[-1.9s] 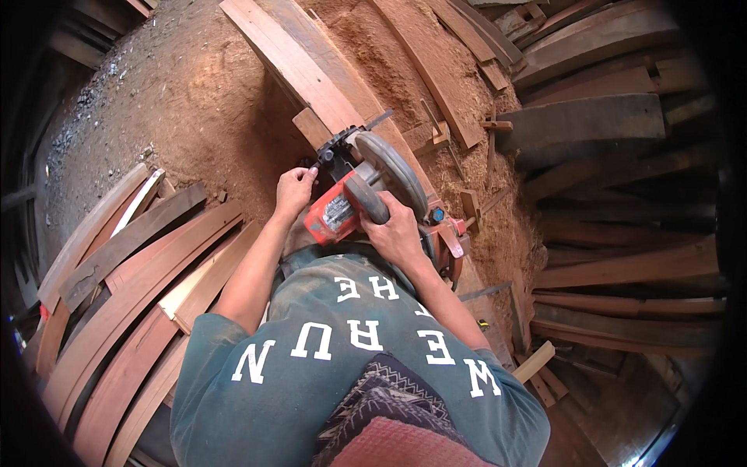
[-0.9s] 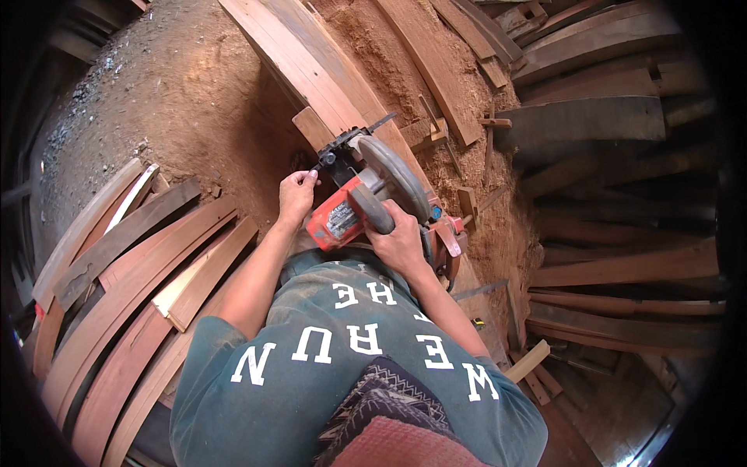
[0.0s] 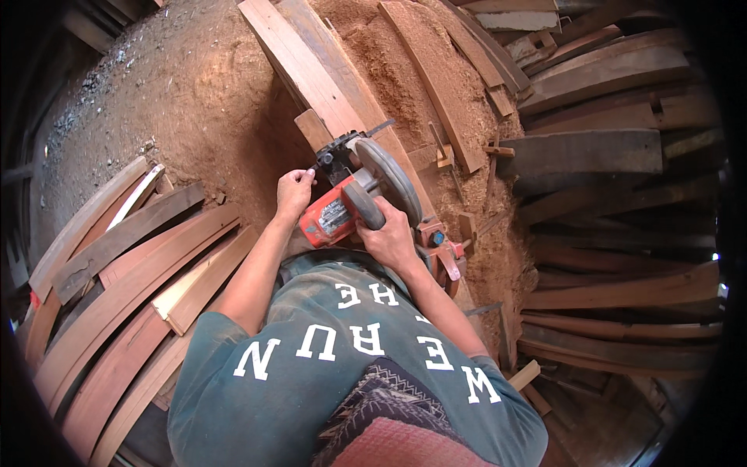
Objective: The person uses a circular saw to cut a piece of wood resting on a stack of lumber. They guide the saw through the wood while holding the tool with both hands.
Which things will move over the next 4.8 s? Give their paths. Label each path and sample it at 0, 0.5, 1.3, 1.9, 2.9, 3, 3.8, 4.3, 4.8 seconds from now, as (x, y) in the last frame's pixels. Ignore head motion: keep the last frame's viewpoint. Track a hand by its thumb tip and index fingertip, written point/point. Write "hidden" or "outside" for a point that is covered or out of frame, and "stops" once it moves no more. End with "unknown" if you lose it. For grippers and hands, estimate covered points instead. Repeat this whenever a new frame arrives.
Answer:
red and grey circular saw: (356, 187) (350, 182) (336, 163) (324, 146) (307, 123) (305, 121) (292, 103) (290, 93) (282, 87)
left hand: (310, 168)/(311, 178) (303, 161)/(304, 170) (292, 147)/(293, 157) (283, 133)/(285, 145) (268, 113)/(271, 124) (267, 111)/(270, 122) (256, 98)/(259, 108) (255, 90)/(258, 101) (249, 85)/(253, 93)
right hand: (358, 220)/(363, 208) (351, 212)/(351, 191) (334, 190)/(334, 170) (320, 168)/(324, 155) (298, 137)/(299, 126) (295, 134)/(296, 121) (281, 112)/(284, 100) (275, 104)/(277, 90) (263, 95)/(270, 83)

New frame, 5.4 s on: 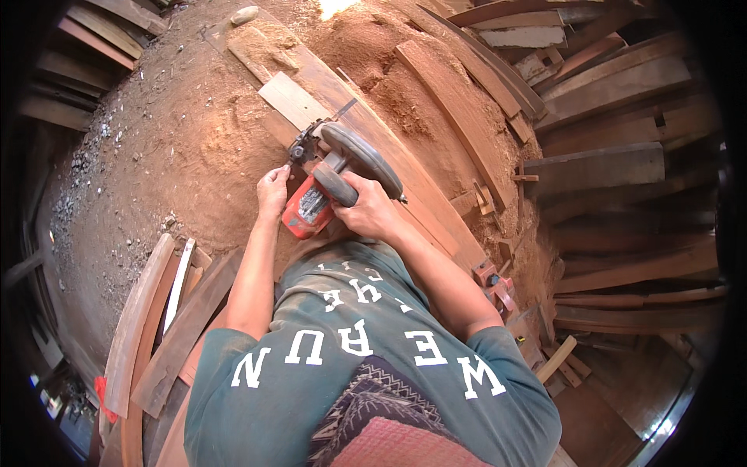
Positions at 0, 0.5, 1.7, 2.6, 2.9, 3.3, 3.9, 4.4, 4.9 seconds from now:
red and grey circular saw: (334, 173) (328, 167) (301, 155) (296, 144) (289, 141) (282, 137) (278, 127) (268, 120) (256, 107)
left hand: (286, 165)/(290, 169) (281, 160)/(285, 165) (260, 150)/(265, 154) (256, 141)/(262, 149) (250, 138)/(257, 145) (244, 135)/(251, 139) (242, 127)/(248, 135) (235, 124)/(242, 129) (225, 115)/(231, 120)
right hand: (337, 206)/(333, 186) (329, 198)/(324, 178) (300, 180)/(299, 165) (290, 166)/(289, 150) (282, 161)/(282, 145) (274, 155)/(273, 140) (267, 143)/(266, 127) (256, 134)/(256, 118) (241, 116)/(242, 104)

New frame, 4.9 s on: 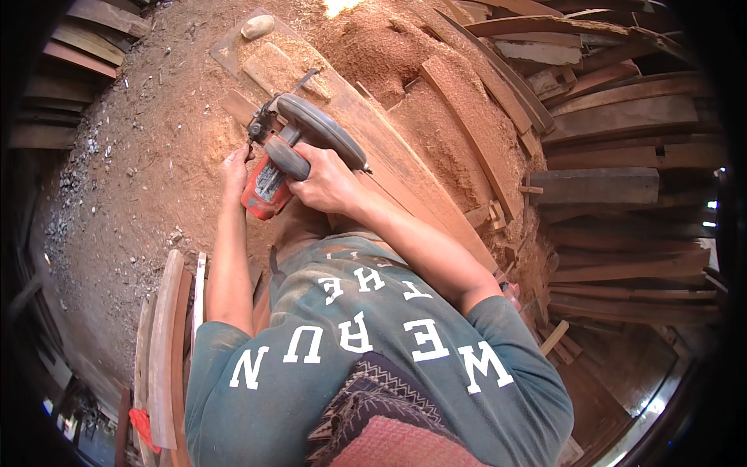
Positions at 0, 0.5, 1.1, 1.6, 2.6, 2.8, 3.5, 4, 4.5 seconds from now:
red and grey circular saw: (288, 147) (256, 134) (346, 253) (363, 299) (427, 330) (432, 329) (401, 317) (391, 312) (399, 318)
left hand: (243, 146)/(251, 150) (215, 139)/(224, 141) (301, 249)/(289, 245) (324, 291)/(313, 292) (409, 359)/(417, 336) (403, 352)/(420, 330) (386, 329)/(384, 331) (384, 321)/(383, 323) (382, 317)/(383, 319)
right hand: (292, 180)/(288, 162) (259, 170)/(253, 149) (369, 299)/(357, 280) (382, 337)/(373, 322) (413, 357)/(415, 348) (414, 357)/(412, 350) (425, 344)/(427, 319) (407, 328)/(413, 305) (417, 334)/(426, 317)

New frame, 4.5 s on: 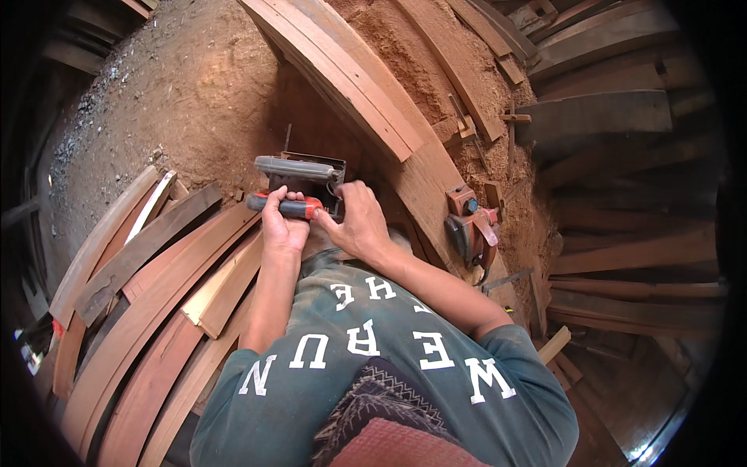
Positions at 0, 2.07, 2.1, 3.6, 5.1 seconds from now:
red and grey circular saw: (298, 187) (412, 190) (411, 190) (368, 138) (323, 87)
left hand: (279, 186)/(282, 192) (363, 173)/(363, 180) (362, 173)/(362, 179) (320, 127)/(322, 133) (280, 83)/(284, 89)
right hand: (316, 214)/(335, 194) (422, 225)/(423, 209) (422, 224)/(422, 209) (376, 167)/(376, 156) (317, 99)/(320, 91)

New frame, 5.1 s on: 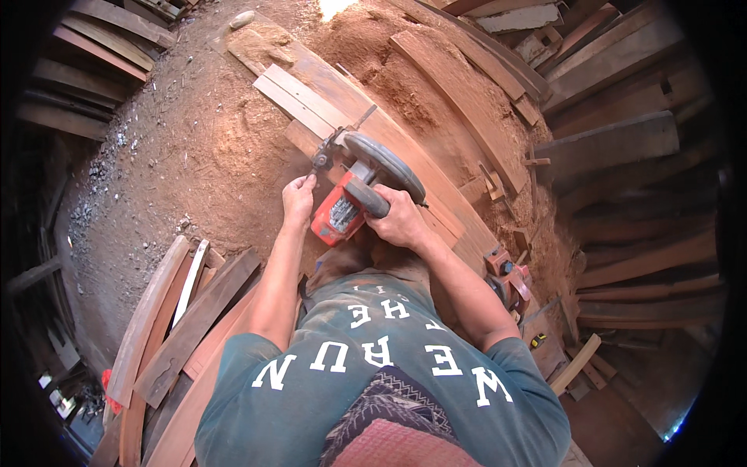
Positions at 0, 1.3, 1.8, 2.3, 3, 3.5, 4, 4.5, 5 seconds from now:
red and grey circular saw: (362, 184) (318, 149) (301, 140) (289, 129) (267, 116) (245, 98) (209, 60) (480, 166) (524, 230)
pale reddish wooden beam: (323, 120) (323, 120) (323, 120) (323, 120) (323, 120) (323, 120) (323, 120) (323, 120) (357, 146)
left hand: (313, 174)/(317, 178) (277, 146)/(281, 150) (264, 139)/(269, 142) (253, 131)/(258, 136) (235, 120)/(240, 124) (217, 107)/(222, 111) (188, 114)/(196, 116) (352, 156)/(307, 143) (383, 148)/(323, 148)
right hand: (366, 213)/(367, 203) (317, 172)/(312, 161) (297, 161)/(293, 149) (279, 147)/(278, 137) (255, 129)/(255, 116) (230, 106)/(232, 96) (212, 82)/(212, 65) (488, 184)/(495, 165) (537, 244)/(541, 236)

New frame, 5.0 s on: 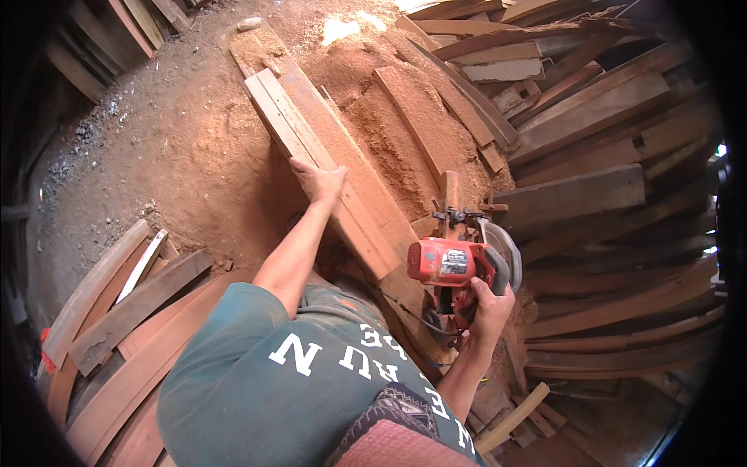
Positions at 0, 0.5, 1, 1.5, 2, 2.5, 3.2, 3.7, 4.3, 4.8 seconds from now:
red and grey circular saw: (465, 259) (462, 249) (460, 254) (451, 250) (463, 265) (461, 272) (447, 256) (330, 235) (288, 280) (278, 285)
pale reddish wooden beam: (327, 170) (320, 158) (327, 160) (322, 160) (348, 167) (340, 160) (341, 154) (345, 186) stops
left hand: (345, 167)/(291, 157) (316, 151)/(300, 145) (292, 209)/(318, 223) (271, 208)/(278, 199) (239, 156)/(257, 123) (319, 159)/(343, 144) (312, 153)/(336, 131) (317, 290)/(340, 267) (271, 276)/(272, 281) (264, 285)/(261, 289)
right hand: (476, 275)/(482, 267) (474, 266)/(479, 263) (473, 270)/(480, 254) (470, 266)/(474, 263) (477, 281)/(482, 281) (475, 291)/(481, 289) (455, 274)/(467, 261) (324, 269)/(331, 249) (325, 311)/(323, 289) (315, 305)/(327, 266)

